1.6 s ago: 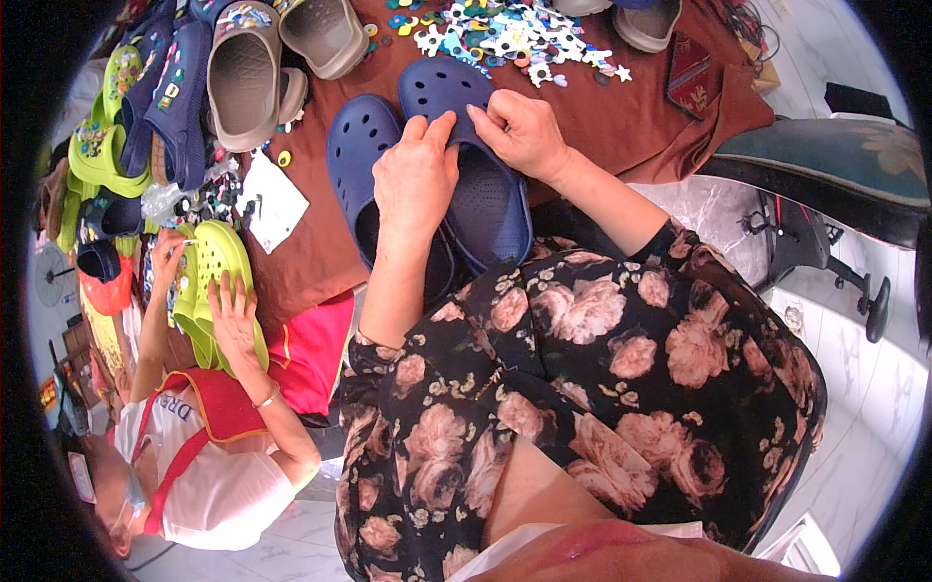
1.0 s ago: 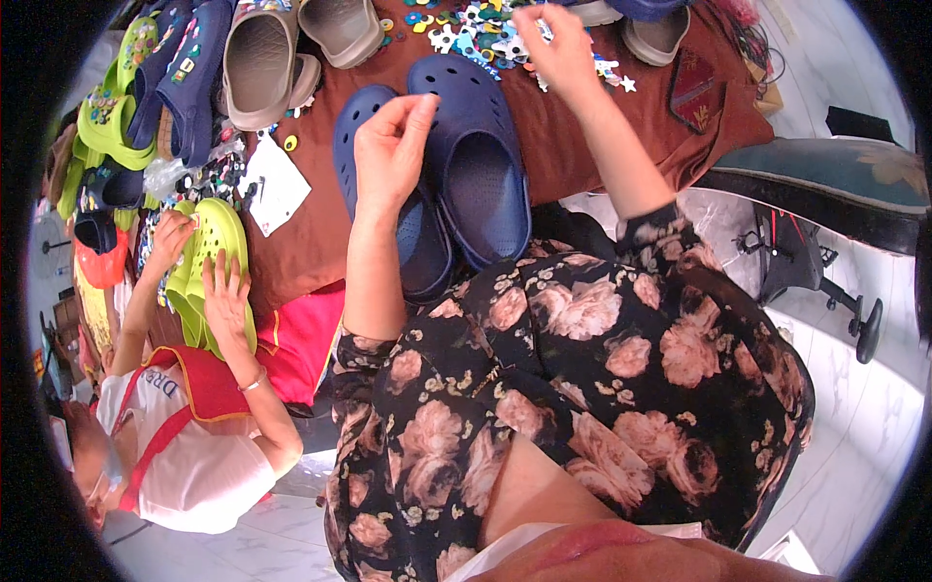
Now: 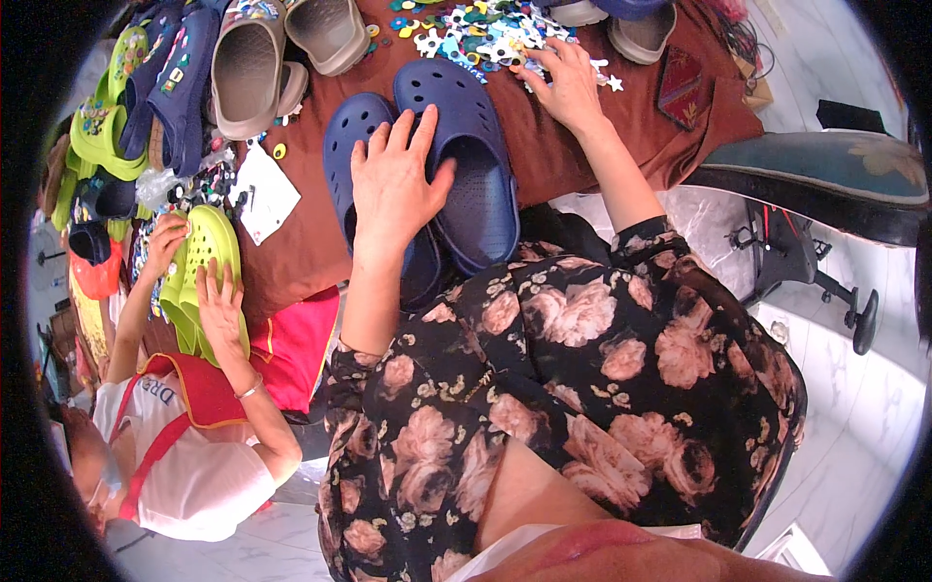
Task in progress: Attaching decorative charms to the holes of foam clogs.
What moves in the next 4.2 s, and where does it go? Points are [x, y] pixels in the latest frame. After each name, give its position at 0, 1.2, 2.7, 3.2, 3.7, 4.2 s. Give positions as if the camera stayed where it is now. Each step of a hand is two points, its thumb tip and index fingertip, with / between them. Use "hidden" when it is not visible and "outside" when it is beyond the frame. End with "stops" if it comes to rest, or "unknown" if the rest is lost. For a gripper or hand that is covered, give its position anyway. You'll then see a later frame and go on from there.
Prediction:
navy foam clog: [354, 182] [354, 182] [354, 182] [354, 182] [373, 216] [379, 209]
white cartoon puppy charm: hidden [428, 54] [407, 82] stops
left hand: [442, 161]/[430, 111] [412, 145]/[393, 111] [419, 117]/[386, 69] [342, 97]/[337, 88] [325, 172]/[314, 162] [319, 149]/[314, 142]
right hand: [526, 74]/[530, 53] [441, 56]/[440, 51] [432, 91]/[430, 68] [557, 50]/[554, 51] [498, 69]/[490, 46] [429, 10]/[420, 26]

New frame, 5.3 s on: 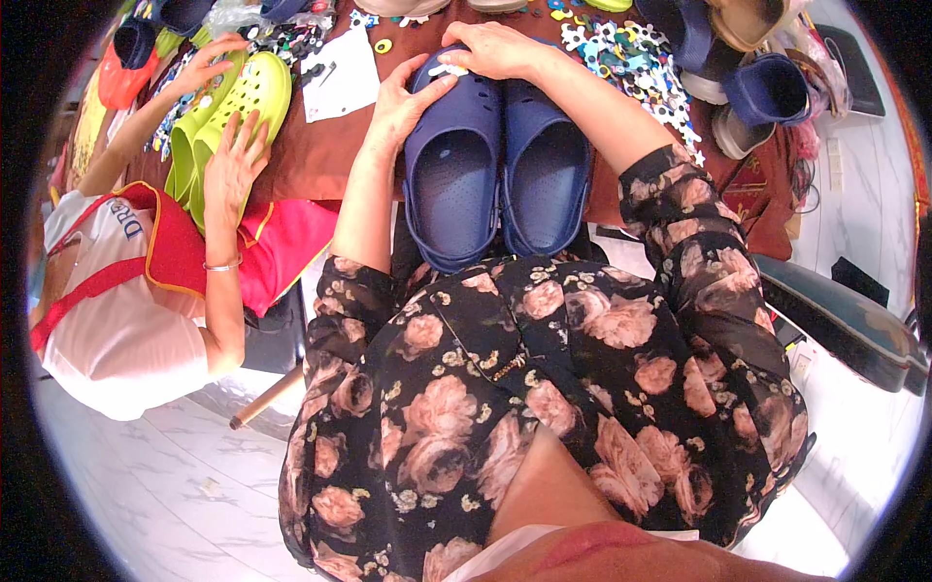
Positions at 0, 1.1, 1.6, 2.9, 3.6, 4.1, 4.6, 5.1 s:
navy foam clog: [453, 153] [453, 153] [449, 147] [473, 117] stops
white cartoon puppy charm: [447, 67] [464, 60] stops
small orange oval charm: hidden hidden hidden hidden hidden hidden [609, 93] [580, 89]
left hand: [452, 78]/[431, 61] [388, 114]/[397, 100] [424, 143]/[410, 104] [567, 191]/[564, 156] [579, 163]/[574, 128] [568, 132]/[570, 123] [558, 123]/[553, 99] [573, 91]/[572, 87]
right hand: [439, 62]/[448, 42] [644, 101]/[629, 100] [625, 110]/[625, 106] [584, 122]/[575, 121] [566, 125]/[566, 126] [619, 106]/[631, 102] [624, 98]/[607, 99] [583, 106]/[585, 84]

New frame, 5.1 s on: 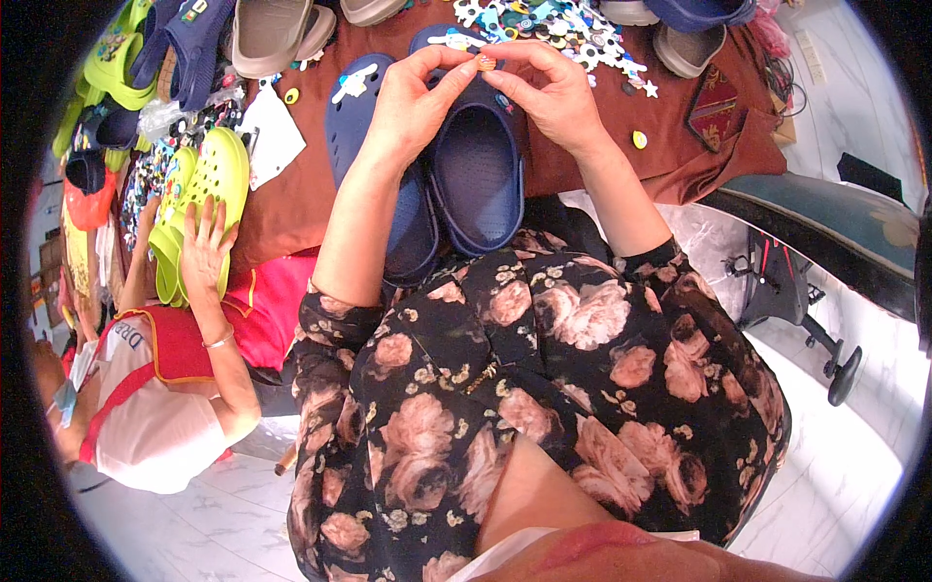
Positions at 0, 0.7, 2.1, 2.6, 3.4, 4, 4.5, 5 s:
small orange oval charm: [485, 63] [523, 53] hidden [506, 80] stops
left hand: [475, 69]/[477, 64] [483, 104]/[472, 83] [453, 108]/[461, 66] [458, 108]/[468, 66] [453, 108]/[463, 68] [437, 126]/[422, 98] [441, 129]/[426, 102] [445, 129]/[430, 102]
right hand: [493, 80]/[489, 56] [539, 48]/[522, 37] [483, 87]/[499, 59] [496, 79]/[499, 77] [518, 71]/[511, 71] [614, 84]/[616, 78] [589, 83]/[597, 74] [574, 39]/[582, 35]

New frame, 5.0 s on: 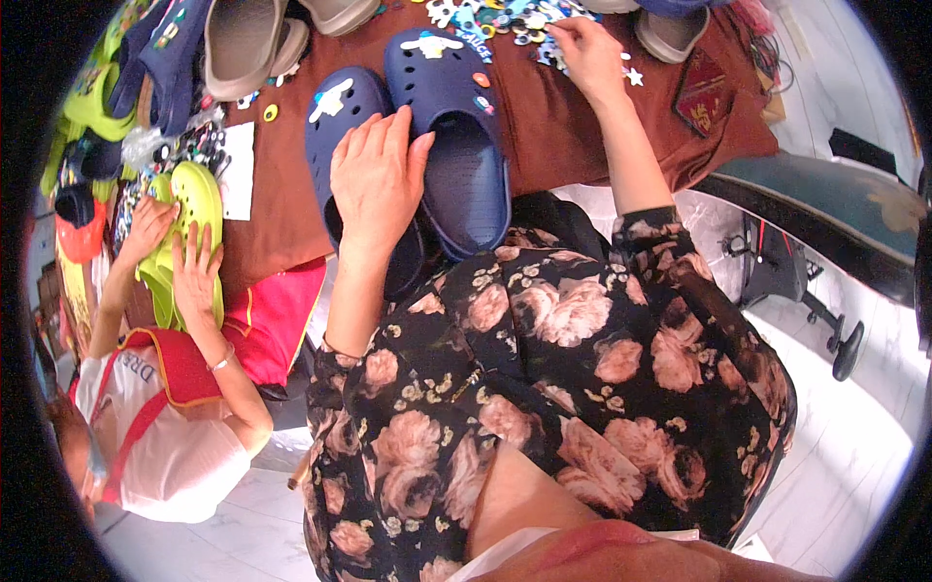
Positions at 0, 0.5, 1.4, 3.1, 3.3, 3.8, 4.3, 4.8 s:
navy foam clog: [323, 153] [323, 153] [323, 153] [377, 186] [376, 182] [365, 178] [358, 175] [328, 159]
yellow star charm: hidden [425, 64] [348, 114] [354, 121] [342, 103] stops
left hand: [426, 137]/[408, 110] [405, 107]/[403, 81] [282, 167]/[289, 157] [335, 123]/[317, 115] [329, 124]/[317, 118] [351, 191]/[318, 151] [336, 176]/[316, 146] [326, 194]/[302, 167]
right hand: [552, 29]/[560, 25] [450, 56]/[437, 52] [374, 92]/[371, 87] [377, 110]/[384, 75] [355, 70]/[356, 45] [565, 28]/[557, 28] [496, 38]/[489, 26] [529, 18]/[513, 20]

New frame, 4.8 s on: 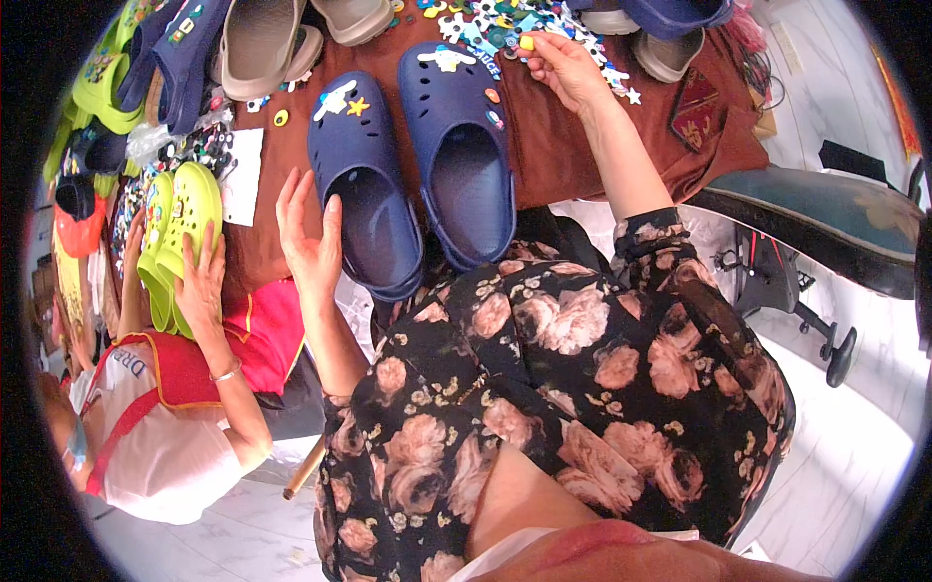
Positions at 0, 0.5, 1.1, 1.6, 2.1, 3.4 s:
small round yellow charm: [526, 44] [488, 50] [474, 68] stops
left hand: [334, 200]/[311, 172] [343, 195]/[319, 168] [446, 145]/[424, 106] [431, 142]/[417, 108] [443, 152]/[421, 120] [369, 179]/[361, 155]
right hand: [537, 39]/[522, 40] [495, 47]/[486, 45] [478, 63]/[494, 63] [468, 71]/[482, 64] [514, 78]/[514, 73] [531, 57]/[532, 46]

